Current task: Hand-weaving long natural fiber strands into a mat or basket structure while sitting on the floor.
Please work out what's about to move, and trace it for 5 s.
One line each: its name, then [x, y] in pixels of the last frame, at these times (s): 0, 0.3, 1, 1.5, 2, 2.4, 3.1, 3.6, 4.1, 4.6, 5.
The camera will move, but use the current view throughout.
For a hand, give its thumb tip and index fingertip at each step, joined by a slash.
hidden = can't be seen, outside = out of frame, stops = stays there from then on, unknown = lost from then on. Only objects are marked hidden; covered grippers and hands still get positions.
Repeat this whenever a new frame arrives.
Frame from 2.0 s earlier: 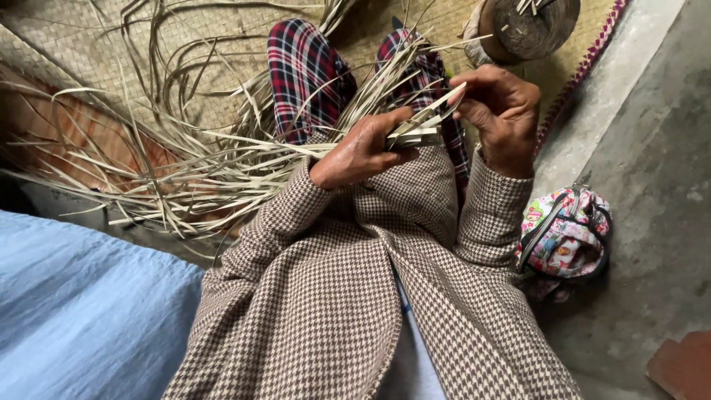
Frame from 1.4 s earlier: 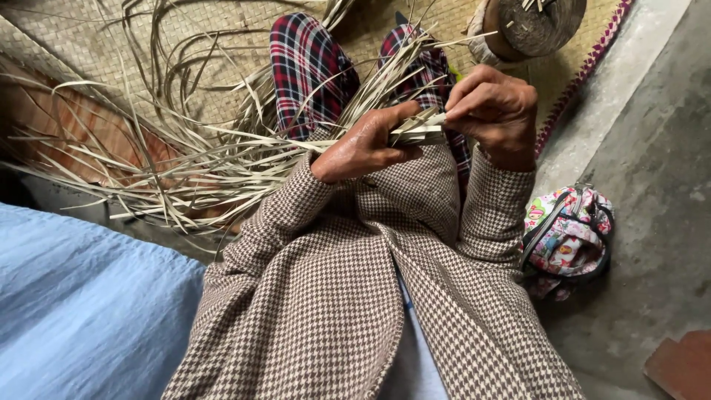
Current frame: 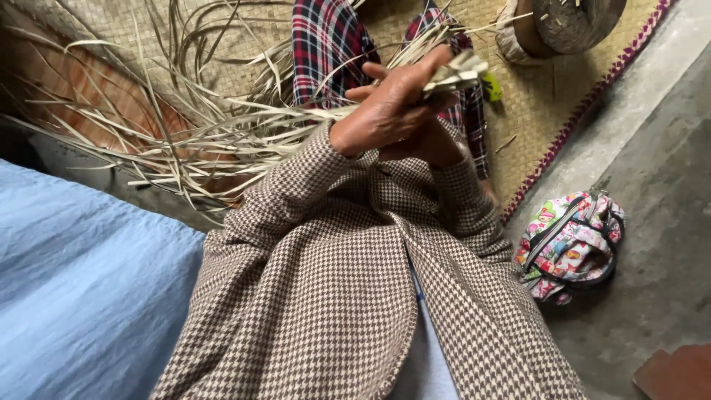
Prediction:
long aligned bundle of fiber strips: [283, 128] [284, 131] [280, 151] [280, 141] [294, 150] [306, 163] [345, 154] [355, 159] [352, 152] [317, 142] [310, 129]
loose bunch of curling fiber strips: [409, 53] [409, 53] [409, 53] [409, 53] [409, 53] [409, 53] [409, 53] [386, 85] [381, 80] [309, 75] [309, 75]
left hand: [402, 100]/[404, 65] [394, 116]/[403, 100] [388, 102]/[400, 95] [430, 90]/[422, 99] [503, 130]/[510, 85] [346, 150]/[334, 156] [389, 74]/[354, 48] [383, 111]/[376, 97] [386, 99]/[376, 78] [396, 149]/[407, 125] [284, 116]/[284, 112]
right hand: [405, 108]/[378, 69] [397, 127]/[387, 114] [442, 180]/[443, 197] [415, 138]/[414, 125] [456, 148]/[439, 157] [488, 124]/[476, 147] [476, 118]/[470, 142] [473, 113]/[469, 141] [479, 105]/[469, 130] [509, 87]/[492, 115] [553, 90]/[540, 115]

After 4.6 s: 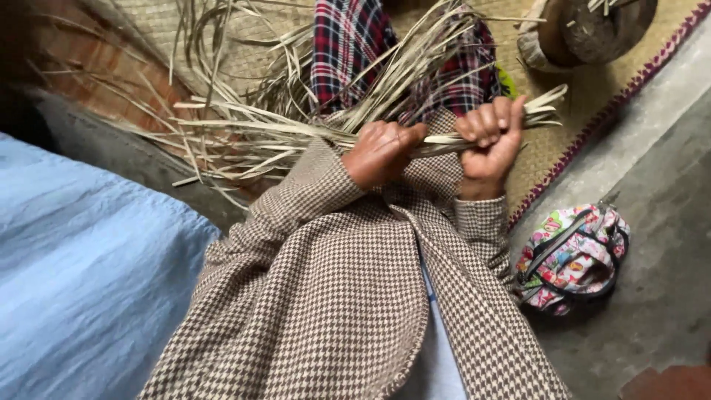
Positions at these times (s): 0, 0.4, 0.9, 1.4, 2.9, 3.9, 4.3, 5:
long aligned bundle of fiber strips: [328, 138] [322, 124] [350, 105] [358, 68] [309, 128] [244, 163] [248, 190] [288, 132]
left hand: [406, 152]/[420, 129] [299, 110]/[299, 106] [338, 95]/[336, 78] [348, 31]/[333, 37] [283, 127]/[292, 127] outside [7, 161]/[30, 146] [89, 145]/[99, 163]
right hand: [529, 100]/[508, 127] [571, 106]/[556, 131] [641, 111]/[620, 141] [684, 114]/[659, 145] [669, 96]/[640, 137] [611, 81]/[593, 118] [600, 89]/[583, 116] [506, 100]/[487, 124]

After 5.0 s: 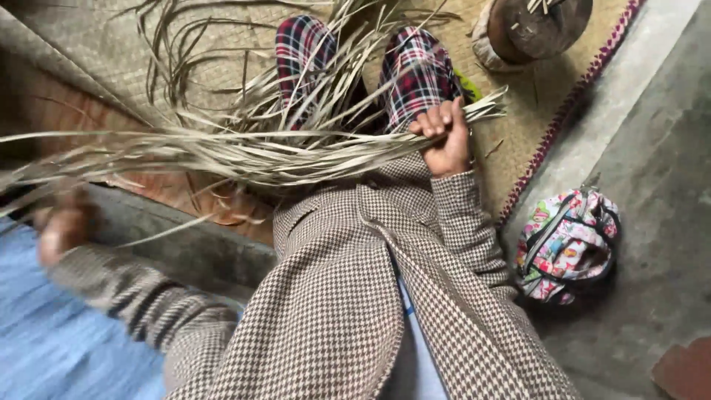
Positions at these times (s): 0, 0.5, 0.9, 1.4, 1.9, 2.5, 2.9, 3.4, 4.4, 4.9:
loose bunch of curling fiber strips: [328, 94] [328, 94] [328, 94] [328, 94] [328, 94] [328, 94] [328, 94] [336, 76] [360, 98] [362, 98]
left hand: [86, 197]/[97, 213] [360, 173]/[357, 112] [390, 174]/[391, 161] [390, 163]/[391, 146] [381, 148]/[381, 141] [375, 163]/[385, 129] [370, 116]/[365, 74] [339, 100]/[326, 67] [356, 120]/[354, 141] [353, 120]/[349, 141]
right hand: [464, 98]/[451, 123] [445, 109]/[427, 136] [505, 121]/[487, 127] [539, 118]/[531, 126] [396, 151]/[395, 137] [408, 137]/[407, 127] [433, 123]/[429, 108] [441, 133]/[436, 113] [466, 98]/[458, 111] [452, 113]/[460, 86]

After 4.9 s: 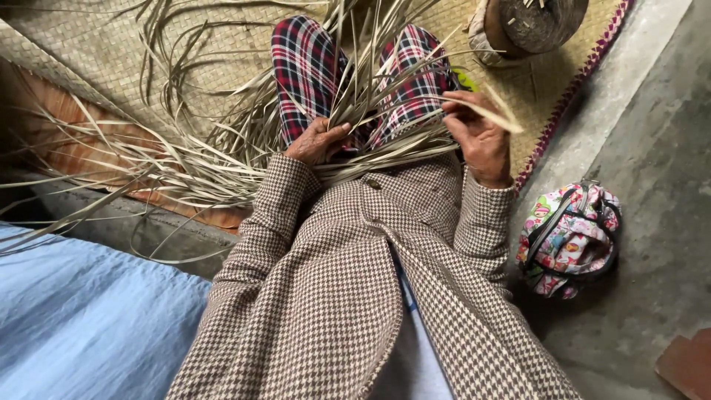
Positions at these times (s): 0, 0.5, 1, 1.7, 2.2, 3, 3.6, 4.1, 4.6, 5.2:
loose bunch of curling fiber strips: [347, 109] [347, 111] [348, 112] [348, 117] [351, 120] [347, 116] [296, 143] [294, 121] stops
thin pale fiber strand: [458, 100] [428, 102] [453, 98] [455, 104] [458, 106] [464, 112] [431, 153] [437, 148] [431, 139] [367, 165]
left hand: [346, 126]/[343, 147] [351, 132]/[348, 149] [352, 132]/[346, 149] [351, 139]/[352, 148] [355, 144]/[356, 147] [353, 140]/[357, 141] [281, 112]/[283, 110] [276, 113]/[277, 114] [345, 142]/[346, 142] [312, 126]/[311, 123]
right hand: [442, 115]/[448, 89] [428, 91]/[412, 90] [421, 103]/[410, 106] [434, 96]/[426, 107] [431, 87]/[435, 73] [449, 90]/[450, 86] [491, 119]/[490, 115] [538, 102]/[523, 98] [516, 70]/[505, 61] [345, 132]/[338, 140]

